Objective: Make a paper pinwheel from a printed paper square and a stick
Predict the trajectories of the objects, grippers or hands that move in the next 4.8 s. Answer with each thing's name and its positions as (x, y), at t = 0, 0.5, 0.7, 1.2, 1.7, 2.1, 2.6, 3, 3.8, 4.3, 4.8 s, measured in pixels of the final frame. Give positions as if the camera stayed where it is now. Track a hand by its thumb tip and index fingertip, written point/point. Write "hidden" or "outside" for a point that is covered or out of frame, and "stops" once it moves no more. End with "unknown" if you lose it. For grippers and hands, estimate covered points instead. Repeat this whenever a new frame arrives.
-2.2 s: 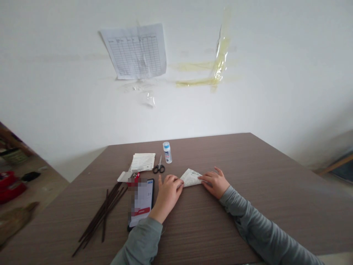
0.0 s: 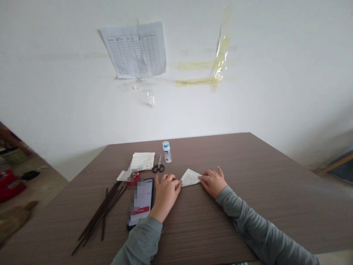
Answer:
left hand: (178, 183)/(182, 187) (177, 183)/(182, 186) (179, 182)/(183, 185) (185, 182)/(192, 175) (186, 183)/(192, 177) (185, 181)/(191, 178) (189, 182)/(191, 179) stops
right hand: (201, 179)/(196, 181) (201, 179)/(196, 180) (201, 179)/(196, 180) (202, 180)/(197, 180) (202, 180)/(196, 181) (201, 180)/(196, 181) (197, 180)/(198, 180) (197, 180)/(198, 178) (210, 178)/(208, 172) (215, 179)/(209, 175) (201, 179)/(196, 173)

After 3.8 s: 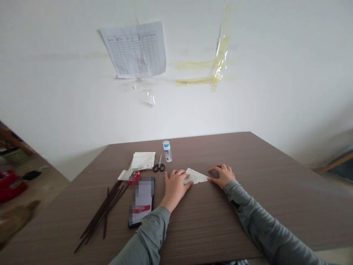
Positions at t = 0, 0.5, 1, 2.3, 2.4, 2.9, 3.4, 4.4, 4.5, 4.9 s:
left hand: (189, 181)/(192, 178) (189, 182)/(191, 178) (190, 183)/(192, 178) (175, 186)/(182, 178) (174, 186)/(181, 178) (172, 183)/(178, 171) (188, 183)/(192, 178) (182, 185)/(187, 178) (180, 186)/(185, 179) (174, 185)/(182, 181)
right hand: (210, 177)/(208, 171) (215, 178)/(209, 173) (202, 178)/(196, 172) (196, 183)/(192, 173) (196, 183)/(192, 173) (196, 183)/(192, 174) (196, 182)/(192, 174) (205, 181)/(200, 170) (206, 180)/(202, 171) (212, 180)/(204, 173)

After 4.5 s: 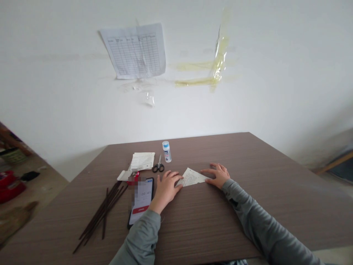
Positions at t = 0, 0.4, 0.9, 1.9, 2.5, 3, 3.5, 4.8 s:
left hand: (179, 186)/(184, 179) (173, 186)/(181, 181) (170, 185)/(177, 178) (190, 183)/(189, 179) (184, 185)/(188, 176) (173, 186)/(178, 178) (170, 186)/(175, 178) (177, 186)/(181, 180)
right hand: (205, 180)/(201, 171) (210, 181)/(203, 173) (212, 179)/(201, 174) (193, 183)/(191, 174) (197, 182)/(195, 173) (208, 181)/(204, 172) (210, 181)/(204, 172) (204, 179)/(199, 175)

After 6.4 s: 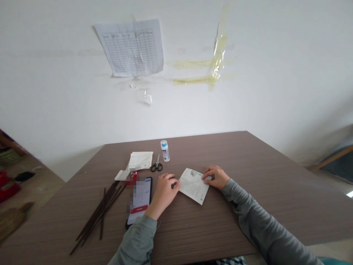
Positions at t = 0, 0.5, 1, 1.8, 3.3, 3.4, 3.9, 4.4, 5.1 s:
black-handled scissors: (157, 164) (157, 164) (157, 164) (157, 164) (167, 169) (168, 171) (174, 176) (177, 177) (181, 177)
left hand: (178, 183)/(180, 184) (177, 186)/(182, 179) (179, 189)/(181, 179) (175, 180)/(176, 171) (165, 177)/(169, 180) (167, 179)/(172, 183) (172, 186)/(177, 188) (176, 186)/(181, 188) (176, 187)/(175, 180)

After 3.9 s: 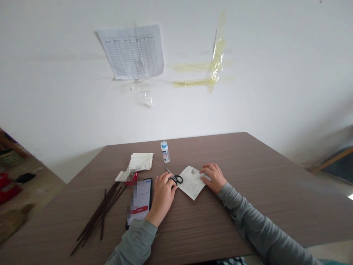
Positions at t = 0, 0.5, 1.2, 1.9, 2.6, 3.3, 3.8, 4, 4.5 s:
black-handled scissors: (174, 177) (177, 178) (180, 178) (191, 176) (199, 176) (202, 174) stops
left hand: (172, 186)/(176, 189) (176, 187)/(180, 189) (175, 187)/(175, 181) (176, 187)/(177, 182) (175, 188)/(176, 183) (177, 189)/(176, 180) (176, 188)/(175, 180) (176, 188)/(174, 178) (175, 187)/(173, 177)
right hand: (201, 177)/(197, 175) (193, 186)/(188, 184) (192, 185)/(185, 181) (196, 179)/(193, 178) (205, 178)/(201, 177) (209, 175)/(203, 174) (208, 177)/(204, 171) (206, 177)/(202, 173) (205, 178)/(200, 173)

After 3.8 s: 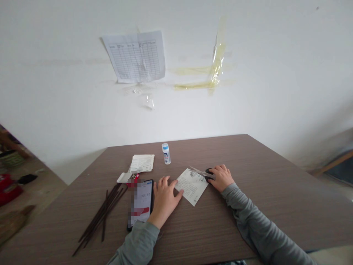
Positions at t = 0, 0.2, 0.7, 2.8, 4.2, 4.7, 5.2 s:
printed paper square: (192, 186) (191, 185) (191, 184) (186, 167) (177, 162) (173, 159) (169, 158)
black-handled scissors: (205, 174) (204, 174) (203, 175) hidden (200, 175) (196, 185) (191, 187)
left hand: (178, 189)/(177, 181) (178, 189)/(176, 180) (177, 189)/(175, 178) (192, 180)/(186, 183) (185, 175)/(178, 179) (181, 173)/(174, 176) (177, 172)/(171, 175)

